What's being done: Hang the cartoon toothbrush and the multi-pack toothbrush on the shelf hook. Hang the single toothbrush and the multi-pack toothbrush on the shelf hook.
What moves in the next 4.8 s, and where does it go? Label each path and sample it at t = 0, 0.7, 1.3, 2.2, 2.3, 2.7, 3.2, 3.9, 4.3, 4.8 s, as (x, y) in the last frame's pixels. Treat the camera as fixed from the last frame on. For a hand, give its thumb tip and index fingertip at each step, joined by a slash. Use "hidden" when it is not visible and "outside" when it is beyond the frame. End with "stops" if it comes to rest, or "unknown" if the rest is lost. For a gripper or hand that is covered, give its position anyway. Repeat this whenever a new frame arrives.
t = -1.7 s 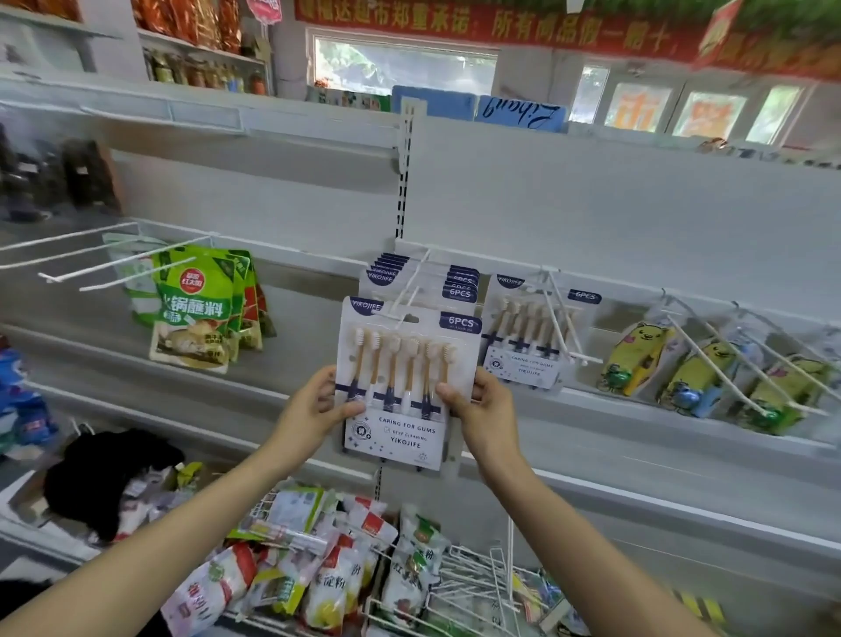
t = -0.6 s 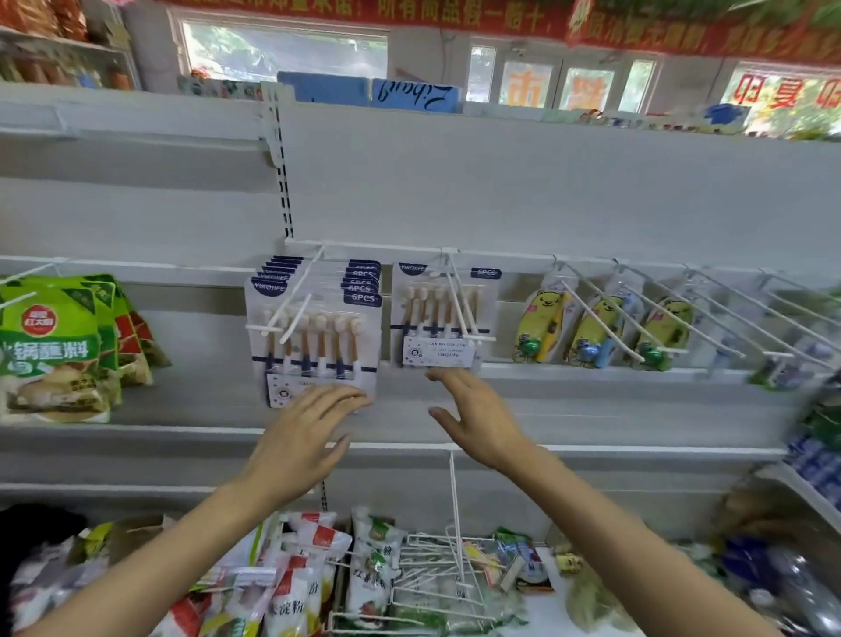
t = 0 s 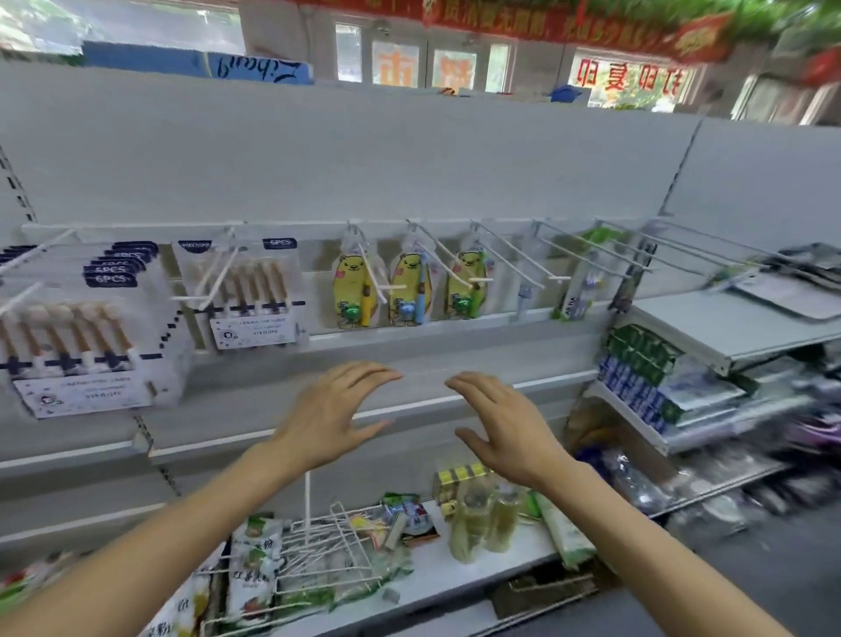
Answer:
six-pack of toothbrushes: (791, 294) (791, 294) (791, 294) (791, 294) (794, 295) (807, 286) (834, 252) (766, 311) (767, 328) (755, 352)
single blue toothbrush in clear case: hidden (717, 280) (717, 280) (717, 280) (717, 280) (714, 273) (723, 293) (686, 300) (696, 327) (700, 357)
left hand: (394, 421)/(398, 373) (700, 403)/(697, 362) (789, 335)/(784, 310) (772, 295)/(762, 277) (762, 294)/(752, 272) (750, 279)/(740, 270) (793, 269)/(776, 272) (764, 317)/(749, 300) (777, 323)/(761, 313) (793, 336)/(746, 349)
right hand: (457, 428)/(449, 381) (762, 423)/(750, 376) outside/(839, 320) (840, 333)/(818, 313) outside/(816, 310) outside/(829, 291) outside (825, 288)/(816, 279) (809, 303)/(798, 298) (796, 325)/(789, 319)

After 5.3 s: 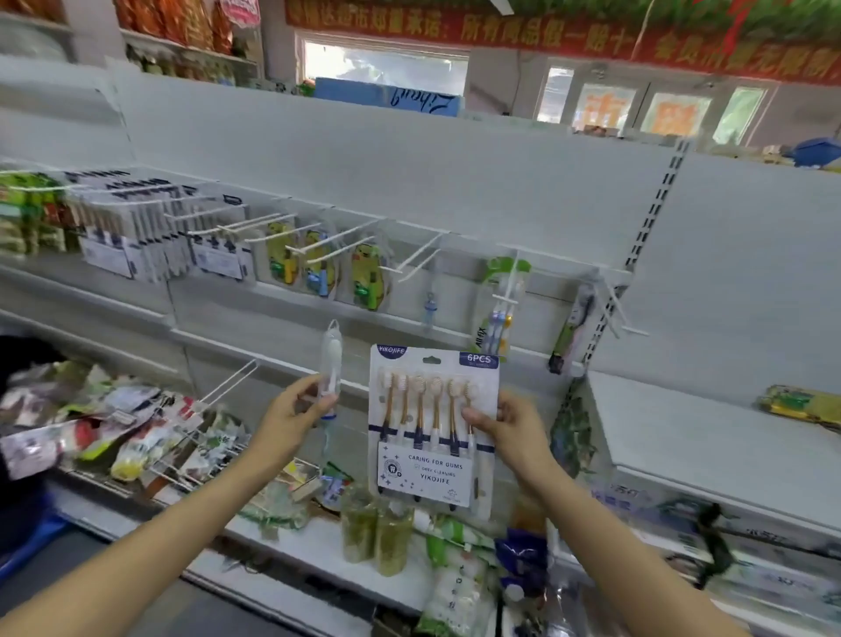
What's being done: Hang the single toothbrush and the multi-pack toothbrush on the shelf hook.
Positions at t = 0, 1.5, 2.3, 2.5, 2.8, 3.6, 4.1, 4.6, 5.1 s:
six-pack of toothbrushes: (432, 428) (127, 286) (45, 239) (41, 239) (49, 246) (100, 237) stops
single blue toothbrush in clear case: (328, 394) (43, 306) outside (4, 306) (7, 307) (21, 305) (66, 282) (127, 297) (244, 347)
left hand: (338, 398)/(337, 386) (44, 302)/(44, 288) outside outside outside/(4, 280) outside/(12, 276) (28, 256)/(50, 256) (85, 275)/(105, 273) (201, 364)/(221, 347)
right hand: (464, 410)/(461, 398) (133, 266)/(136, 259) (34, 219)/(41, 210) (33, 219)/(34, 211) (41, 231)/(43, 222) (93, 215)/(98, 216) (104, 227)/(129, 231) (101, 262)/(105, 262) (217, 310)/(219, 303)

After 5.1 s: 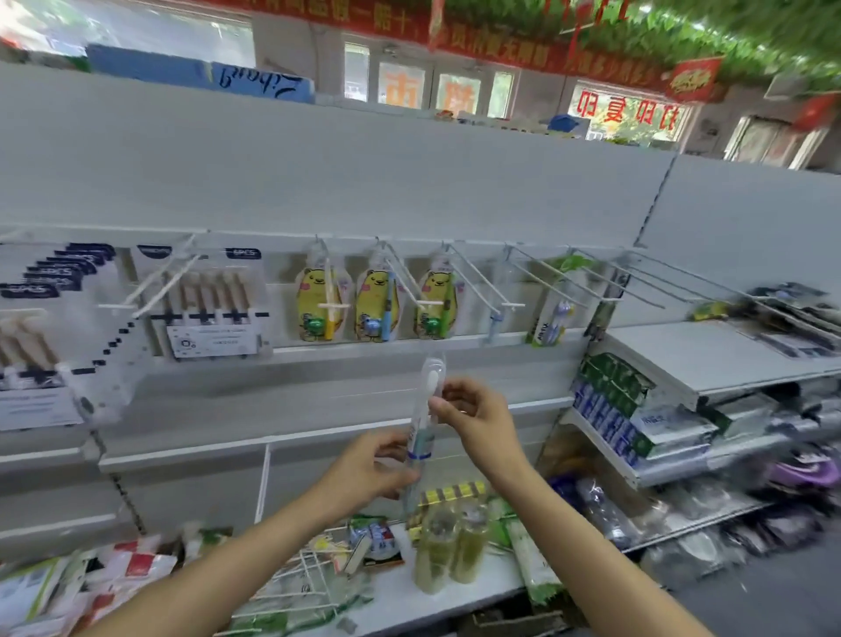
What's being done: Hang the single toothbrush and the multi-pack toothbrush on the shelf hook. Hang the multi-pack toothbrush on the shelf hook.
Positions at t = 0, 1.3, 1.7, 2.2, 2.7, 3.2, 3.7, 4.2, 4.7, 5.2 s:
single blue toothbrush in clear case: (422, 431) (552, 376) (508, 327) (502, 318) stops
six-pack of toothbrushes: hidden hidden hidden hidden hidden (802, 324) (802, 324) (802, 324) (802, 324) (783, 314)
six-pack of toothbrushes: hidden hidden hidden hidden hidden (782, 324) (782, 324) (782, 324) (773, 324) (760, 319)
left hand: (420, 473)/(424, 443) (572, 408)/(562, 391) (523, 354)/(515, 348) (511, 346)/(503, 342) (552, 356)/(554, 334) (697, 380)/(697, 354) (809, 371)/(800, 350) (795, 340)/(787, 326) (797, 310)/(795, 316) (779, 302)/(775, 302)
right hand: (430, 402)/(432, 393) (571, 342)/(565, 336) (526, 301)/(521, 301) (519, 294)/(517, 299) (597, 362)/(589, 338) (731, 389)/(725, 359) outside (836, 356)/(832, 331) (819, 325)/(811, 313) (834, 319)/(824, 317)

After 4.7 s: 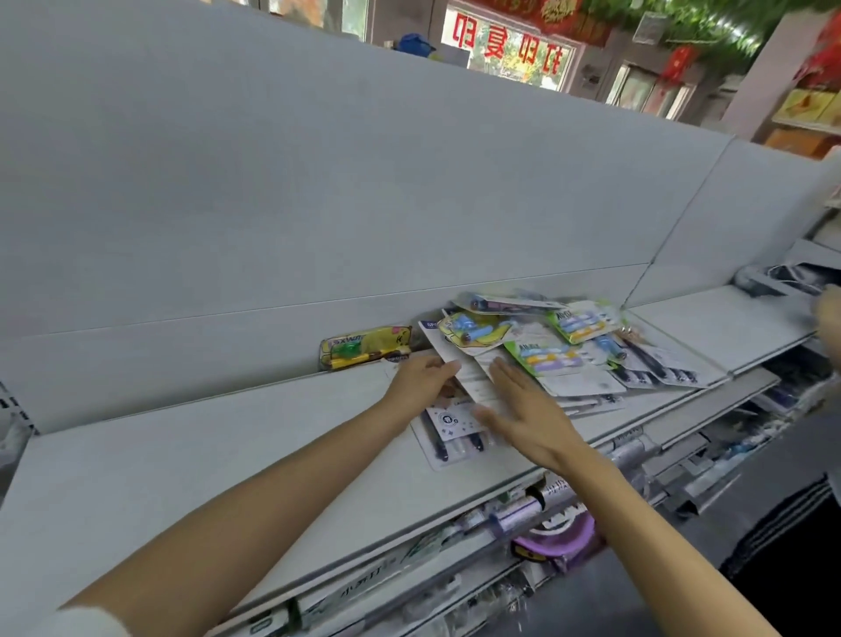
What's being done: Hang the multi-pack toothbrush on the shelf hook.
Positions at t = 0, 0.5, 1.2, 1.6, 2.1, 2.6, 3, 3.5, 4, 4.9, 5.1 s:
six-pack of toothbrushes: (506, 368) (478, 351) (429, 338) (377, 408) (234, 534) outside hidden hidden hidden hidden hidden
six-pack of toothbrushes: (467, 368) (443, 363) (306, 395) (221, 499) outside hidden hidden hidden hidden hidden hidden
left hand: (459, 364)/(458, 375) (424, 351)/(422, 350) (274, 400)/(278, 380) (178, 522)/(186, 498) outside unknown
right hand: (471, 407)/(490, 365) (506, 388)/(493, 382) (502, 347)/(486, 373) (431, 442)/(424, 431) (283, 622)/(281, 588) outside unknown

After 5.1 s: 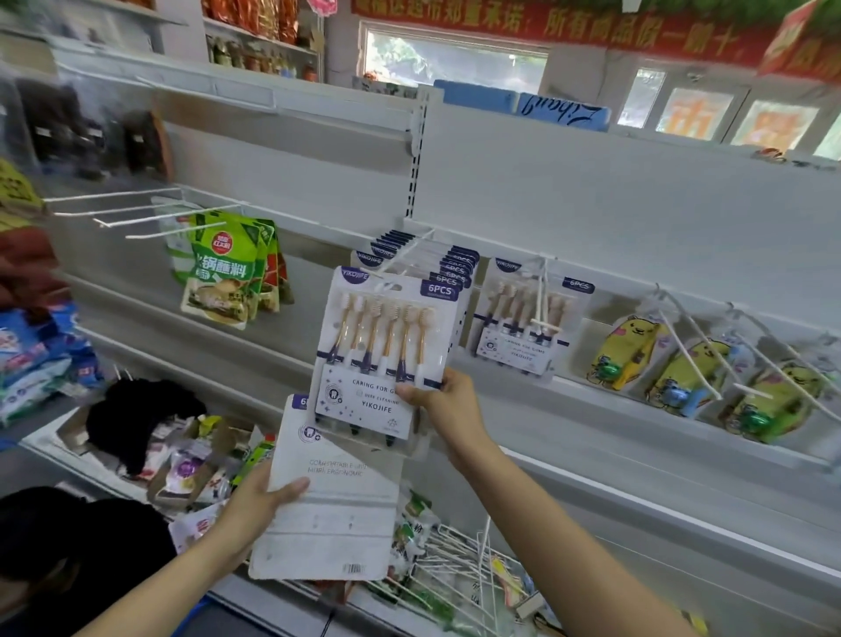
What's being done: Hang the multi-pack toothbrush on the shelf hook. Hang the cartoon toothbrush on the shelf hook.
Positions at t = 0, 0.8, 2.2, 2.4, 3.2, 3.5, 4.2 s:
six-pack of toothbrushes: (384, 357) (402, 330) hidden hidden hidden hidden hidden
six-pack of toothbrushes: (331, 491) (312, 465) (375, 358) (375, 350) (394, 334) stops
left hand: (311, 483)/(309, 462) (286, 466)/(288, 437) (340, 411)/(326, 378) (337, 399)/(325, 371) (361, 376)/(350, 361) (369, 403)/(350, 360) (680, 540)/(698, 492)
right hand: (400, 390)/(407, 382) (414, 362)/(432, 364) (407, 341)/(405, 341) (404, 335)/(402, 334) (424, 326)/(435, 351) (461, 374)/(468, 363) (768, 579)/(766, 513)

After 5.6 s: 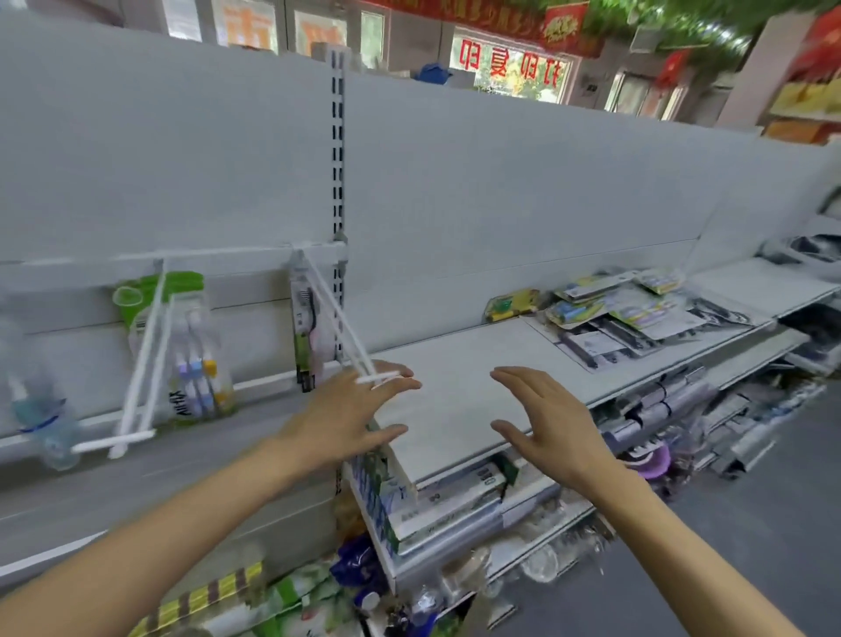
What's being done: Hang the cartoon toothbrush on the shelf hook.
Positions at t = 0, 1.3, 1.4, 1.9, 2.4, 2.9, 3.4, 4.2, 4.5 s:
yellow cartoon toothbrush pack: (514, 305) (531, 303) (537, 297) (530, 300) (452, 355) (335, 493) outside outside hidden
blue cartoon toothbrush pack: (576, 313) (611, 291) (621, 290) (604, 308) (543, 350) (434, 517) outside hidden hidden
left hand: (408, 423)/(417, 380) (504, 316)/(515, 305) (510, 304)/(517, 295) (516, 309)/(517, 305) (432, 378)/(433, 361) (302, 522)/(302, 501) outside outside unknown
right hand: (494, 420)/(497, 375) (593, 314)/(587, 301) (601, 304)/(596, 299) (582, 319)/(597, 316) (533, 363)/(535, 361) (436, 497)/(434, 479) (246, 602)/(228, 579) outside outside

